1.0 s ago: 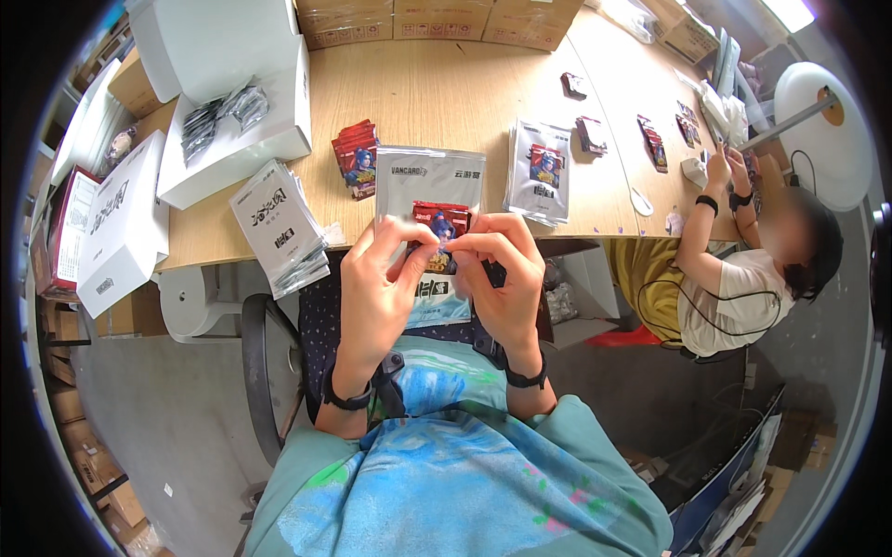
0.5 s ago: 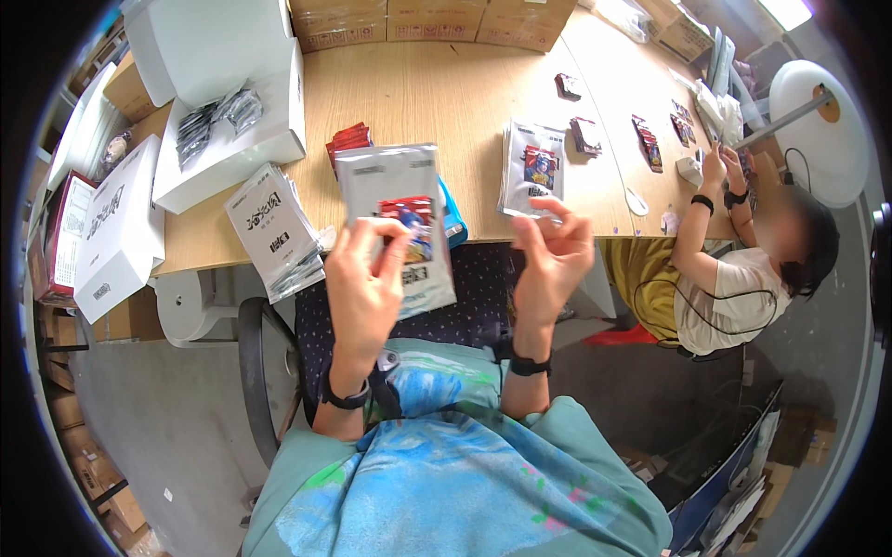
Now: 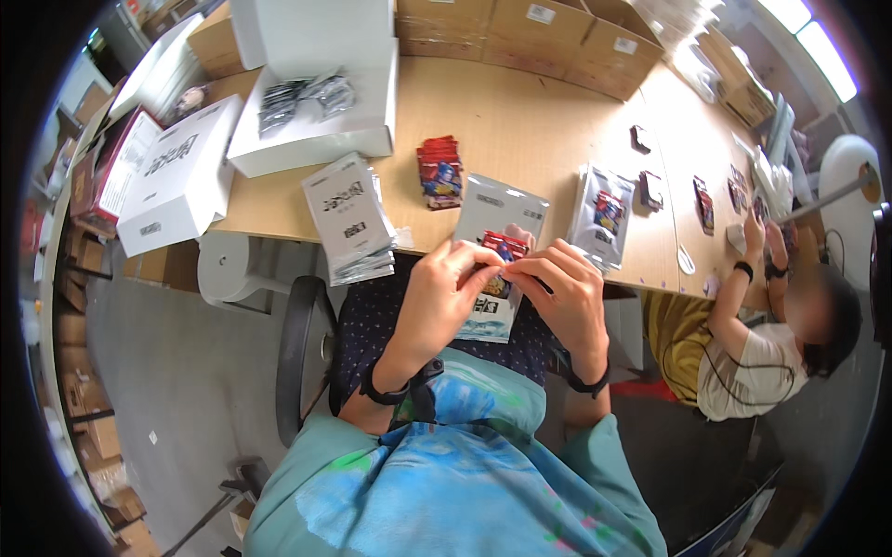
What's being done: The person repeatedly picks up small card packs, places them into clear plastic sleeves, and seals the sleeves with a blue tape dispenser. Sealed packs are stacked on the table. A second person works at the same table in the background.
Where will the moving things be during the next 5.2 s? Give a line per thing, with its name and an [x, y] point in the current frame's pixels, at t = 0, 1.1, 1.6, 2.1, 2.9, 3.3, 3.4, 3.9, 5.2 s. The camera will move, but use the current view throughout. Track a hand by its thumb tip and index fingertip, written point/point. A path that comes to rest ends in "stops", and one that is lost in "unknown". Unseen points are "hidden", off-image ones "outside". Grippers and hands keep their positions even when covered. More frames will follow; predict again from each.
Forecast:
silver foil sleeve with red card pack: [495, 256] [399, 233] [399, 232] [399, 233] [413, 230] [382, 230] [391, 232] [470, 242] [458, 230]
left hand: [497, 270]/[496, 259] [403, 232]/[408, 222] [400, 229]/[403, 223] [400, 229]/[402, 223] [410, 227]/[412, 223] [379, 227]/[347, 184] [389, 228]/[347, 180] [464, 245]/[453, 213] [454, 221]/[452, 202]
right hand: [512, 276]/[516, 264] [497, 97]/[482, 91] [358, 89]/[358, 91] [369, 89]/[361, 93] [368, 94]/[360, 90] [474, 125]/[477, 118] [524, 182]/[532, 180] [488, 254]/[489, 240] [539, 246]/[545, 245]

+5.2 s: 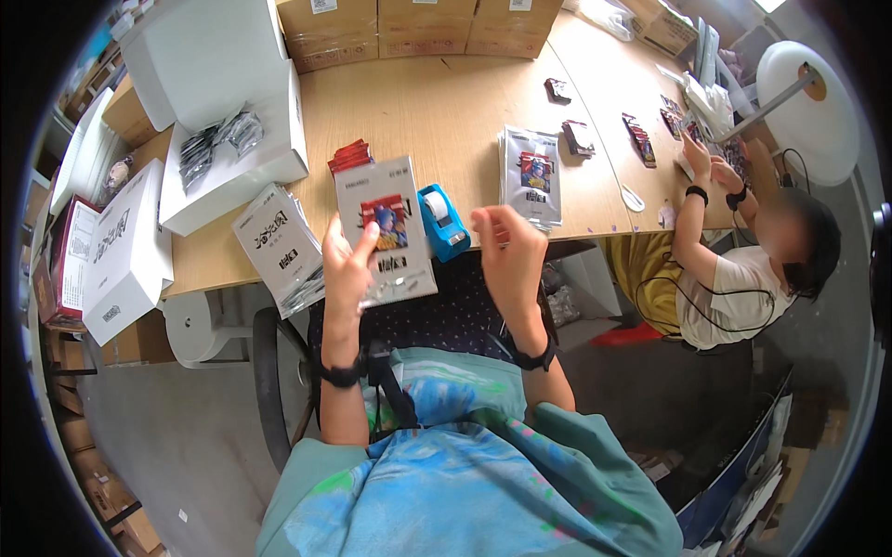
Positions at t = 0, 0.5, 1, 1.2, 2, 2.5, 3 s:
silver foil sleeve with red card pack: [385, 231] [413, 207] stops
left hand: [379, 223]/[373, 205] [404, 202]/[405, 179] stops
right hand: [468, 225]/[474, 222] [450, 217]/[462, 226] [468, 224]/[467, 236] [474, 236]/[474, 247] [466, 240]/[465, 255] stops

